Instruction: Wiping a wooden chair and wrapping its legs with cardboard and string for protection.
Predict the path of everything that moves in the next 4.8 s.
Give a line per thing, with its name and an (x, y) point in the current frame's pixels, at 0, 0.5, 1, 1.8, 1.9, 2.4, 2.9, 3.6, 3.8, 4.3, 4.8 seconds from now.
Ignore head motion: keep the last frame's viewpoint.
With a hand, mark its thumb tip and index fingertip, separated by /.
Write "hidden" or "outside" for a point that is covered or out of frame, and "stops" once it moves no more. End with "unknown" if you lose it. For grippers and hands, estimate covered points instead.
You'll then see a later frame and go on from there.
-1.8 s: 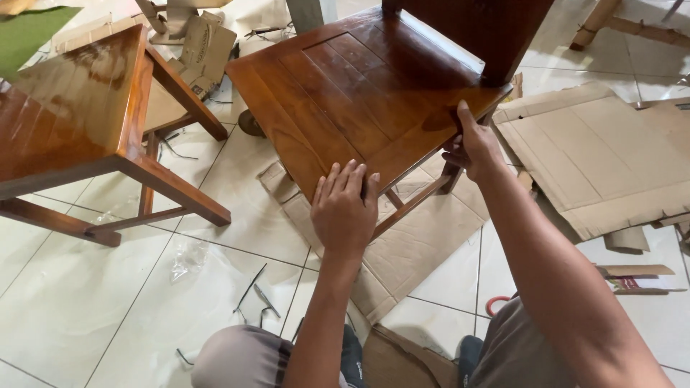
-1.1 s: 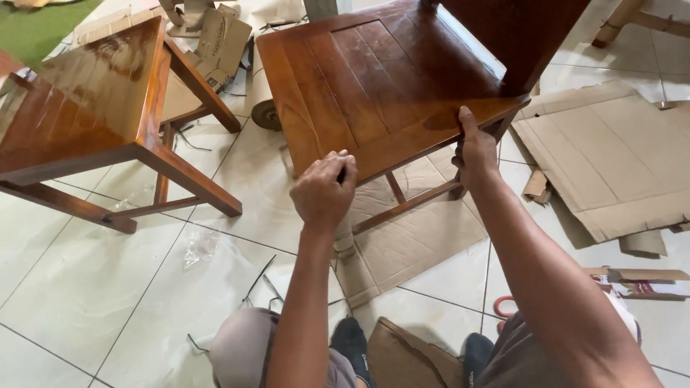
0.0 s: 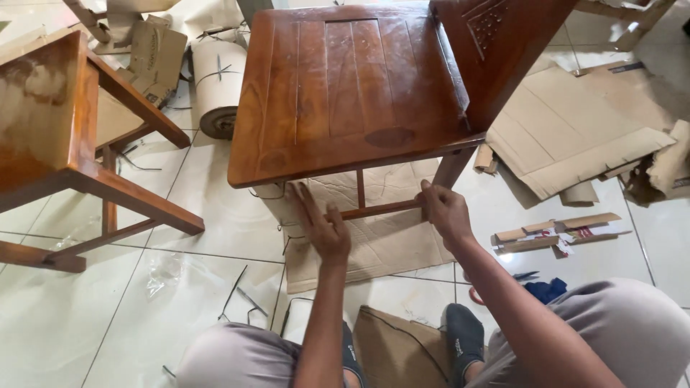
folded cardboard strip: (558, 233) (558, 233) (558, 233) (558, 233) (543, 211) (441, 240) (422, 267) (430, 291) (428, 294) (421, 291) (388, 298)
left hand: (331, 201)/(306, 181) (424, 280)/(426, 281) (425, 298)/(426, 297) (422, 287)/(424, 287) (422, 280)/(422, 280) (396, 250)/(411, 257) (412, 275)/(410, 266) (426, 292)/(425, 281) (417, 279)/(421, 275) (420, 270)/(418, 282) (375, 261)/(384, 277)
right hand: (423, 182)/(416, 202) (472, 284)/(472, 286) (482, 271)/(490, 264) (491, 255)/(493, 255) (482, 254)/(482, 255) (405, 302)/(406, 307) (398, 328)/(400, 332) (423, 279)/(427, 277) (416, 280)/(422, 278) (406, 288)/(410, 285) (383, 285)/(404, 284)

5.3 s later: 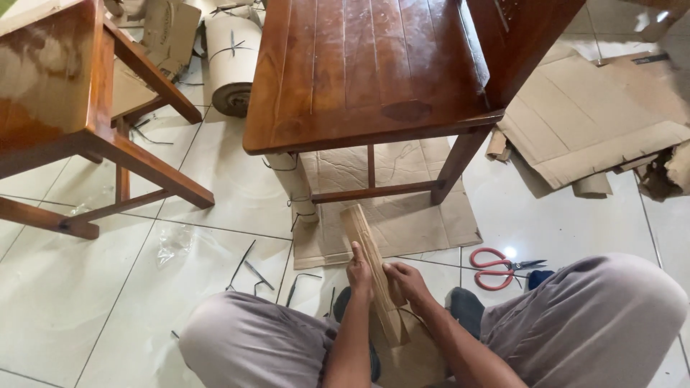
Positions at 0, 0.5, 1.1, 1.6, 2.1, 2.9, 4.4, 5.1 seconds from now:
folded cardboard strip: (374, 274) (386, 282) (379, 266) (370, 225) (372, 201) (366, 189) stops
left hand: (355, 239)/(368, 254) (363, 247)/(375, 256) (354, 245)/(358, 255) (353, 228)/(367, 234) (352, 218)/(347, 214) (344, 211)/(345, 194) (350, 207)/(346, 191) (349, 206)/(347, 191)
right hand: (382, 267)/(382, 270) (381, 262)/(381, 267) (373, 268)/(383, 248) (385, 237)/(381, 219) (368, 207)/(366, 200) (384, 197)/(386, 175) (407, 210)/(410, 199) (417, 194)/(415, 188)

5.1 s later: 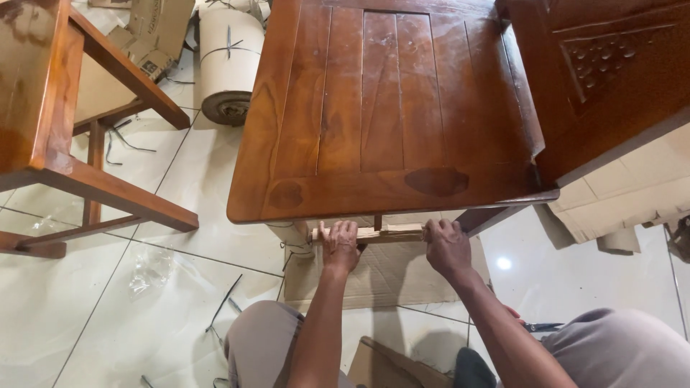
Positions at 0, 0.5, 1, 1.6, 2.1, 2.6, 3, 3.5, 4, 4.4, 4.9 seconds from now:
left hand: (356, 247)/(354, 231) (356, 246)/(354, 231) (354, 246)/(355, 237) (368, 245)/(360, 223) (366, 239)/(361, 226) (366, 241)/(355, 229) (365, 243)/(356, 229) (366, 241)/(364, 229) (363, 240)/(360, 231) (366, 245)/(368, 236) (373, 268)/(367, 234)
right hand: (433, 241)/(431, 234) (418, 243)/(415, 218) (407, 247)/(414, 232) (407, 220)/(416, 232) (430, 224)/(419, 211) (402, 219)/(415, 228) (405, 217)/(413, 225) (405, 219)/(414, 228) (396, 242)/(400, 224) (398, 242)/(401, 236) (403, 252)/(402, 229)

